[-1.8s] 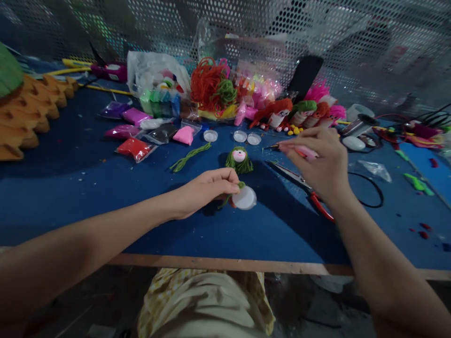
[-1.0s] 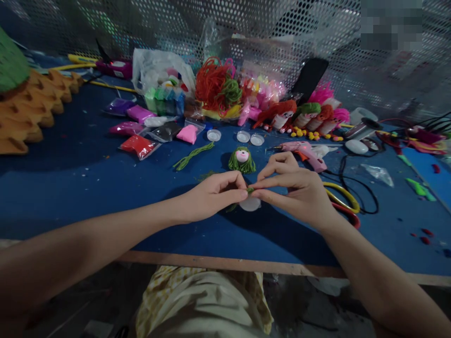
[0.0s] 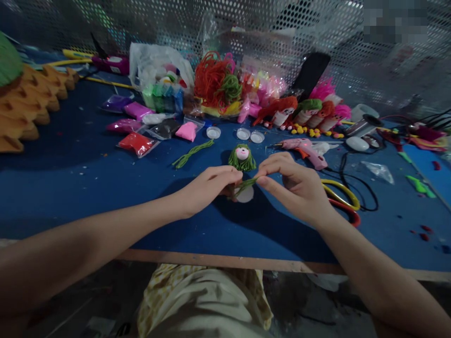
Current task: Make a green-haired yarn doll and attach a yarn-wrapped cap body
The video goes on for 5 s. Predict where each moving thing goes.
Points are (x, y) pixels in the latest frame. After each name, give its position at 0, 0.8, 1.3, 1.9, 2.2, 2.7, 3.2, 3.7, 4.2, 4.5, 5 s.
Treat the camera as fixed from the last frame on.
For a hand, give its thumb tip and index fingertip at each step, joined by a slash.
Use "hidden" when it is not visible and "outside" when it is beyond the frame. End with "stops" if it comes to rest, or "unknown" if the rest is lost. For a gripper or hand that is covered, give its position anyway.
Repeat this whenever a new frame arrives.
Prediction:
white bottle cap: (245, 193) (242, 178) (244, 180) (245, 183) (245, 183) (246, 177) (248, 180) (249, 180) (247, 179) (246, 183) (246, 185)
short green yarn bundle: (246, 184) (251, 187) (251, 190) (254, 195) (255, 196) (261, 180) (261, 183) (261, 183) (261, 179) (260, 185) (253, 187)
left hand: (246, 174)/(236, 187) (235, 174)/(237, 169) (242, 176)/(238, 171) (243, 181)/(239, 175) (242, 180)/(239, 175) (242, 178)/(238, 170) (245, 182)/(238, 173) (245, 182)/(238, 173) (243, 182)/(236, 172) (245, 183)/(240, 171) (252, 185)/(253, 175)
right hand: (258, 179)/(258, 182) (260, 186)/(257, 189) (261, 187)/(259, 190) (261, 187)/(258, 189) (261, 186)/(257, 186) (267, 178)/(259, 175) (262, 181)/(255, 180) (262, 181)/(254, 179) (271, 179)/(262, 168) (263, 181)/(253, 185) (250, 191)/(249, 193)

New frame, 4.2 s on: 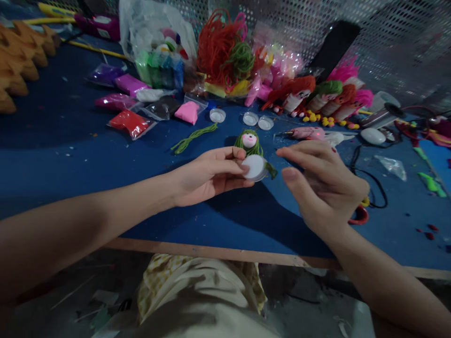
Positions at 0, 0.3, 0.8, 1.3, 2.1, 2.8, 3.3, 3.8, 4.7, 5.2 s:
white bottle cap: (254, 168) (253, 173) (253, 175) (251, 177) (245, 175) (249, 177) (245, 176) (245, 178) (240, 171) (241, 175)
short green yarn bundle: (271, 169) (269, 176) (261, 178) (257, 179) (255, 182) (258, 180) (256, 180) (253, 182) (252, 181) (249, 177)
left hand: (249, 171)/(242, 161) (252, 173)/(246, 159) (259, 176)/(261, 165) (258, 178)/(261, 172) (255, 176)/(254, 175) (264, 174)/(261, 172) (256, 177)/(258, 171) (251, 186)/(254, 173) (251, 170)/(250, 165) (243, 175)/(248, 164)
right hand: (282, 169)/(275, 157) (272, 172)/(260, 175) (257, 183)/(255, 184) (259, 181)/(253, 185) (255, 187)/(254, 177) (262, 182)/(255, 185) (259, 183)/(251, 176) (256, 183)/(250, 185) (294, 174)/(292, 182) (250, 185)/(251, 174)

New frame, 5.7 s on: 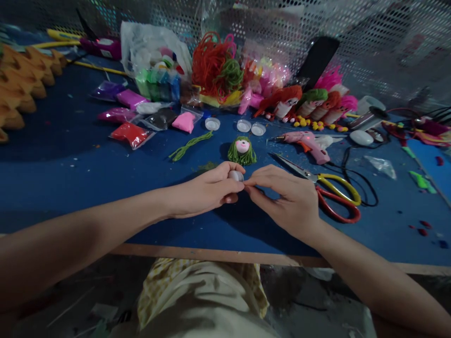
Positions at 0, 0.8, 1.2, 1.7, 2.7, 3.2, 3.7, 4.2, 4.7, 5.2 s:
white bottle cap: (236, 177) (237, 182) (238, 181) (237, 180) (233, 170) (234, 174) (230, 176) (226, 175) (227, 173) (245, 155)
short green yarn bundle: (242, 183) (242, 187) (250, 188) (252, 193) (246, 178) (242, 183) (239, 189) (236, 186) (240, 182) (251, 173)
left hand: (246, 184)/(244, 176) (238, 186)/(242, 176) (244, 191)/(243, 175) (246, 182)/(247, 179) (238, 179)/(240, 165) (255, 179)/(242, 170) (249, 180)/(235, 178) (242, 181)/(232, 177) (236, 183)/(232, 173) (255, 167)/(246, 167)
right hand: (249, 186)/(241, 188) (247, 191)/(241, 190) (251, 184)/(245, 176) (253, 179)/(245, 171) (260, 168)/(255, 176) (249, 177)/(245, 181) (307, 71)/(317, 73) (306, 70)/(318, 68) (323, 67)/(337, 64) unknown

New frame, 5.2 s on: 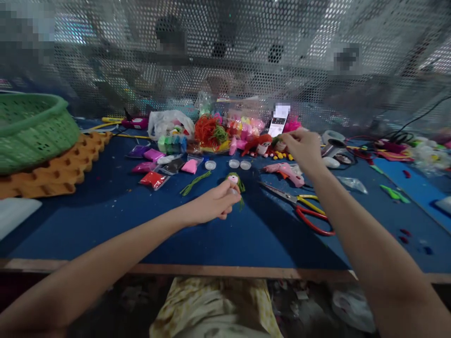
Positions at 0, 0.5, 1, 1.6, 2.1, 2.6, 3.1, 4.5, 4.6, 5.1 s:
white bottle cap: (235, 187) (228, 186) (230, 188) (230, 191) (230, 190) (230, 190) (226, 186) (232, 191) (232, 189) (235, 186)
short green yarn bundle: (241, 199) hidden hidden hidden hidden hidden (237, 188) hidden hidden (226, 189)
left hand: (243, 195)/(237, 195) (235, 183)/(234, 183) (237, 189)/(235, 185) (237, 193)/(234, 192) (237, 192)/(233, 191) (239, 189)/(233, 189) (233, 186)/(229, 187) (236, 193)/(236, 186) (239, 194)/(236, 181) (239, 195)/(241, 182)

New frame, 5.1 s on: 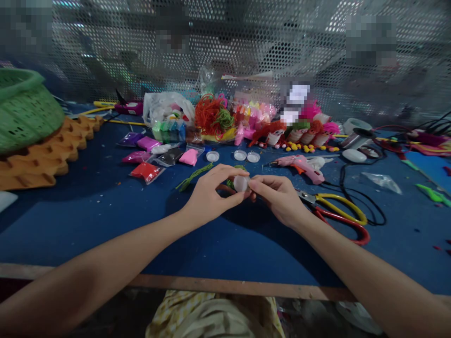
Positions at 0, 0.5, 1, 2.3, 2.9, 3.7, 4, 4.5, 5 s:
short green yarn bundle: (230, 186) (254, 186) (249, 181) (245, 182) (246, 185) (246, 185) (247, 186) (251, 192) (253, 197)
left hand: (246, 193)/(249, 177) (244, 191)/(249, 174) (243, 188)/(248, 172) (240, 186)/(251, 173) (241, 185)/(248, 178) (241, 182)/(245, 177) (240, 179)/(242, 175) (246, 187)/(250, 177) (251, 193)/(253, 174)
right hand: (249, 181)/(246, 193) (258, 174)/(248, 186) (245, 186)/(245, 174) (248, 186)/(244, 188) (254, 181)/(252, 187) (251, 188)/(256, 194) (255, 190)/(261, 198) (253, 181)/(247, 189) (249, 184)/(245, 190)

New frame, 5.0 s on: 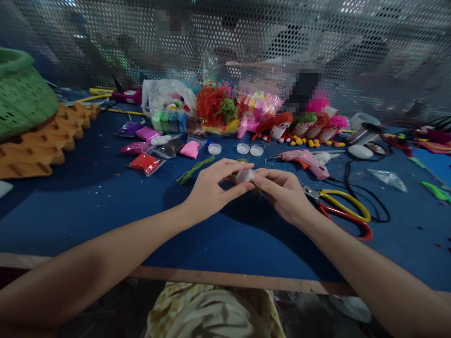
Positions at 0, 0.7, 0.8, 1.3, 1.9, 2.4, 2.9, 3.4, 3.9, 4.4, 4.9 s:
pink hot glue gun: (306, 160) (306, 160) (306, 160) (306, 160) (306, 160) (307, 157) (308, 153) (315, 134) (325, 146) (314, 146) (314, 146)
white bottle cap: (245, 177) (242, 173) (241, 172) (243, 173) (235, 160) (241, 169) (246, 164) (249, 168) stops
short green yarn bundle: (256, 191) (252, 186) (251, 182) (254, 179) (246, 170) (252, 173) (257, 179) (259, 181) stops
left hand: (254, 187)/(257, 167) (246, 180)/(250, 159) (246, 179)/(250, 159) (249, 181)/(249, 162) (241, 169)/(240, 150) (239, 172)/(244, 167) (246, 178)/(245, 172) (249, 181)/(247, 176) stops
right hand: (253, 178)/(249, 184) (253, 179)/(250, 184) (256, 178)/(252, 183) (264, 175)/(260, 184) (254, 203)/(254, 213) (300, 160)/(311, 156) (304, 158)/(318, 154) (317, 146)/(322, 135) (296, 156)/(328, 127) (291, 159)/(306, 139) (293, 159)/(306, 137)

